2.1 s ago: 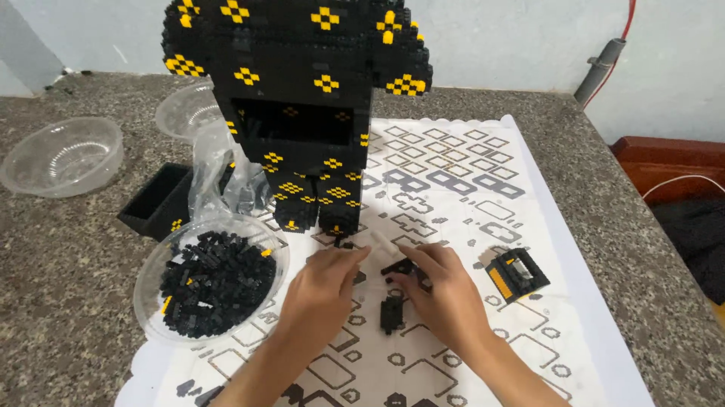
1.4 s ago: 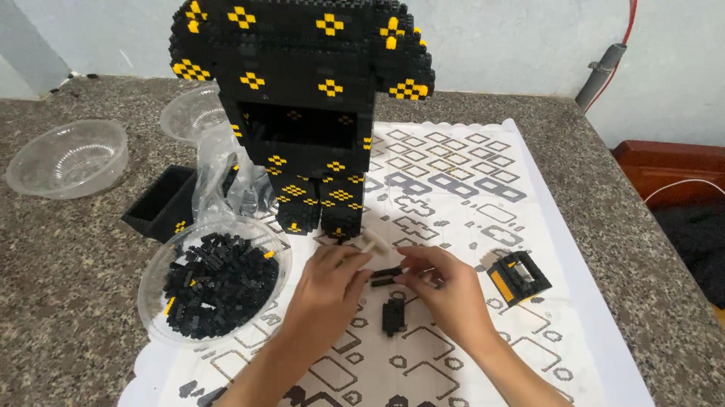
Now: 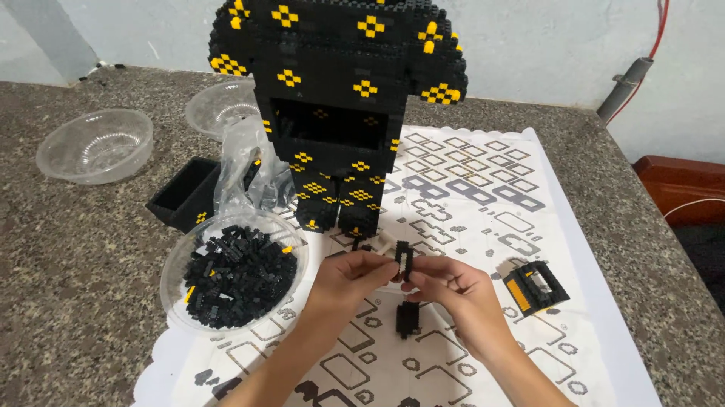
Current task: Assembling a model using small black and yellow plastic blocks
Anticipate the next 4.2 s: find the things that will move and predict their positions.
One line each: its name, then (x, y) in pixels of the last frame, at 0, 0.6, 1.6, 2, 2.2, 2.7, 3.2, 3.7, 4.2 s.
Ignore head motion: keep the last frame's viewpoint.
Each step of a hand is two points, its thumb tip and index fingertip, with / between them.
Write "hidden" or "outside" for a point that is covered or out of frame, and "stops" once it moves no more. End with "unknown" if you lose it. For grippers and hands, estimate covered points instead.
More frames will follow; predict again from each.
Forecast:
left hand: (395, 267)/(397, 264) (398, 278)/(397, 284) (242, 268)/(250, 246) (259, 258)/(265, 244) (261, 258)/(262, 249) (258, 257)/(267, 234) (251, 282)/(268, 253) (250, 267)/(269, 246) (241, 248)/(262, 239)

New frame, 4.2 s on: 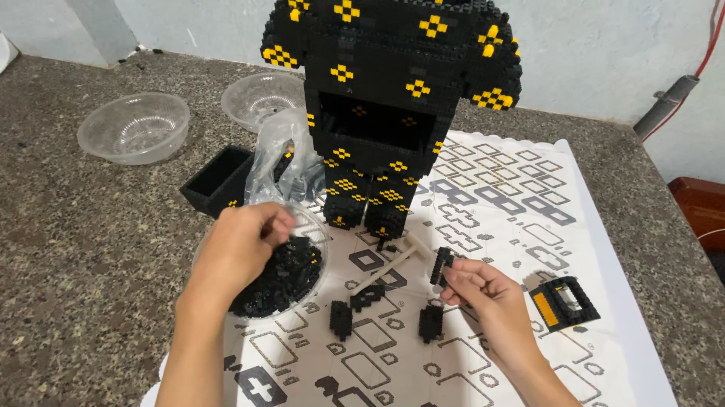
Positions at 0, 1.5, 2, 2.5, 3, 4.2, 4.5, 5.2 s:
left hand: (273, 239)/(294, 232) (277, 217)/(283, 226) (262, 268)/(301, 273) (254, 239)/(283, 231) (280, 274)/(303, 254) (265, 259)/(288, 259) (271, 266)/(289, 269) (337, 244)/(341, 237)

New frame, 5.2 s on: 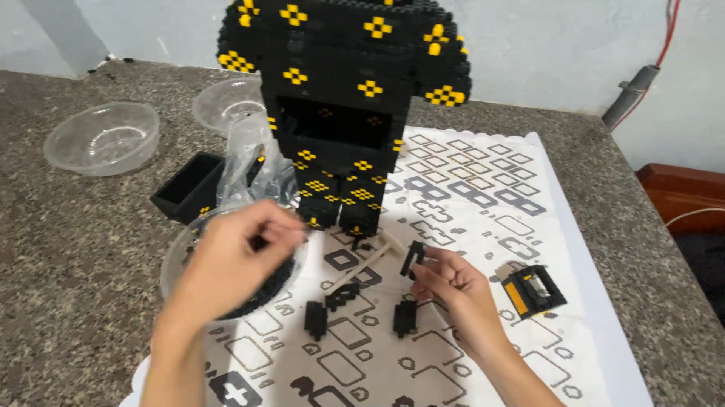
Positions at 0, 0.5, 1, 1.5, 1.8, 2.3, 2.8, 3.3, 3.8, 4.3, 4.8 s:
left hand: (299, 245)/(303, 238) (405, 240)/(419, 239) (275, 225)/(285, 213) (239, 303)/(264, 272) (251, 268)/(258, 259) (220, 267)/(240, 249) (241, 279)/(261, 275) (224, 258)/(240, 253) (226, 260)/(249, 265) (216, 264)/(238, 254) (411, 247)/(419, 248)

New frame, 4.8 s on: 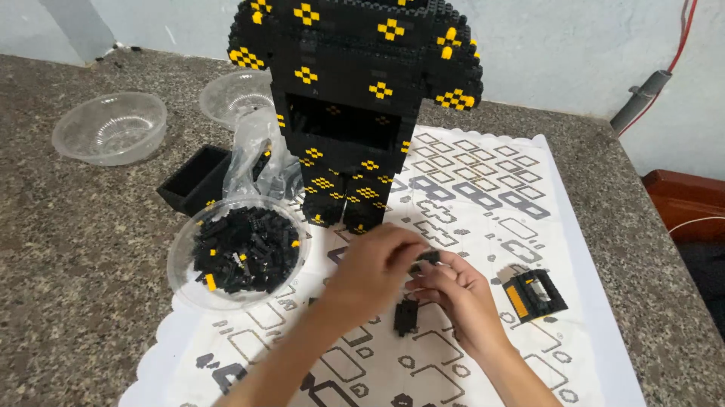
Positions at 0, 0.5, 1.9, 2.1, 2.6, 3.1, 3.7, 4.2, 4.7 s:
left hand: (416, 249)/(423, 250) (408, 251)/(417, 243) (412, 254)/(413, 247) (412, 254)/(410, 251) (411, 254)/(411, 252) (410, 255)/(410, 255) (412, 256)/(412, 250) (414, 258)/(422, 251) (422, 267)/(420, 249)
right hand: (421, 268)/(418, 254) (430, 261)/(421, 251) (428, 268)/(415, 252) (427, 268)/(415, 252) (426, 270)/(415, 253) (425, 270)/(416, 253) (423, 271)/(418, 250) (434, 263)/(420, 246) (435, 262)/(427, 250)

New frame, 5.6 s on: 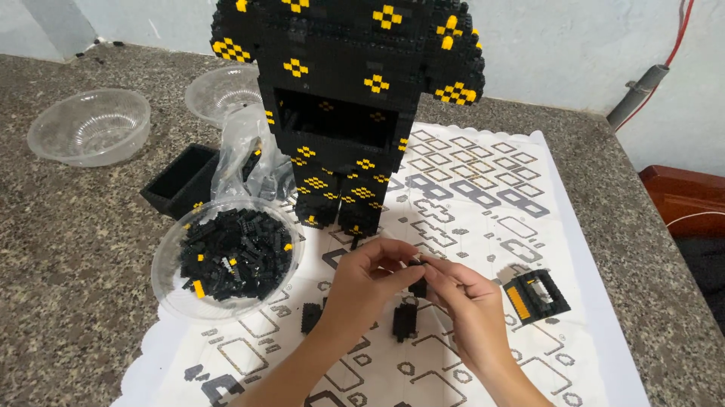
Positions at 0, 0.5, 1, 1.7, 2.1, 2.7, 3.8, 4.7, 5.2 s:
small black block frame with clear insert: (417, 278) (417, 274) (427, 276) (428, 276) (429, 276) (427, 276) (416, 277) (421, 252) (420, 252)
small white plastic hammer: hidden (391, 249) (401, 246) (412, 261) (412, 260) (411, 248) (395, 241) (375, 269) (375, 269)
left hand: (422, 268)/(417, 258) (383, 264)/(386, 246) (391, 254)/(398, 255) (411, 259)/(367, 290) (401, 270)/(405, 263) (398, 267)/(401, 257) (379, 255)/(390, 236) (412, 269)/(414, 257) (414, 270)/(415, 259)
right hand: (428, 272)/(420, 260) (423, 275)/(419, 264) (417, 283)/(417, 268) (423, 283)/(427, 265) (424, 283)/(424, 263) (424, 283)/(424, 261) (423, 284)/(420, 270) (428, 274)/(427, 256) (427, 272)/(426, 258)

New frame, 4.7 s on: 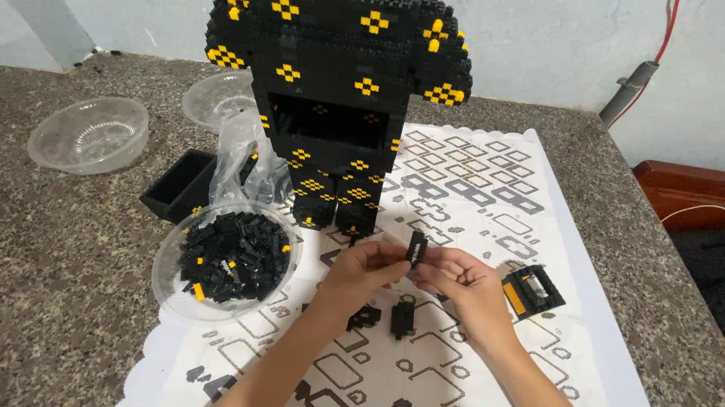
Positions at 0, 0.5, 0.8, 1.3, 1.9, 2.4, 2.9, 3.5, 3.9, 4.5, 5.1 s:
left hand: (408, 267)/(410, 256) (409, 268)/(410, 257) (409, 268)/(411, 258) (407, 262)/(411, 255) (226, 250)/(227, 261) (222, 286)/(246, 271) (230, 289)/(245, 279) (180, 282)/(227, 261) (228, 306)/(262, 271) (239, 276)/(264, 273) (249, 270)/(259, 264)

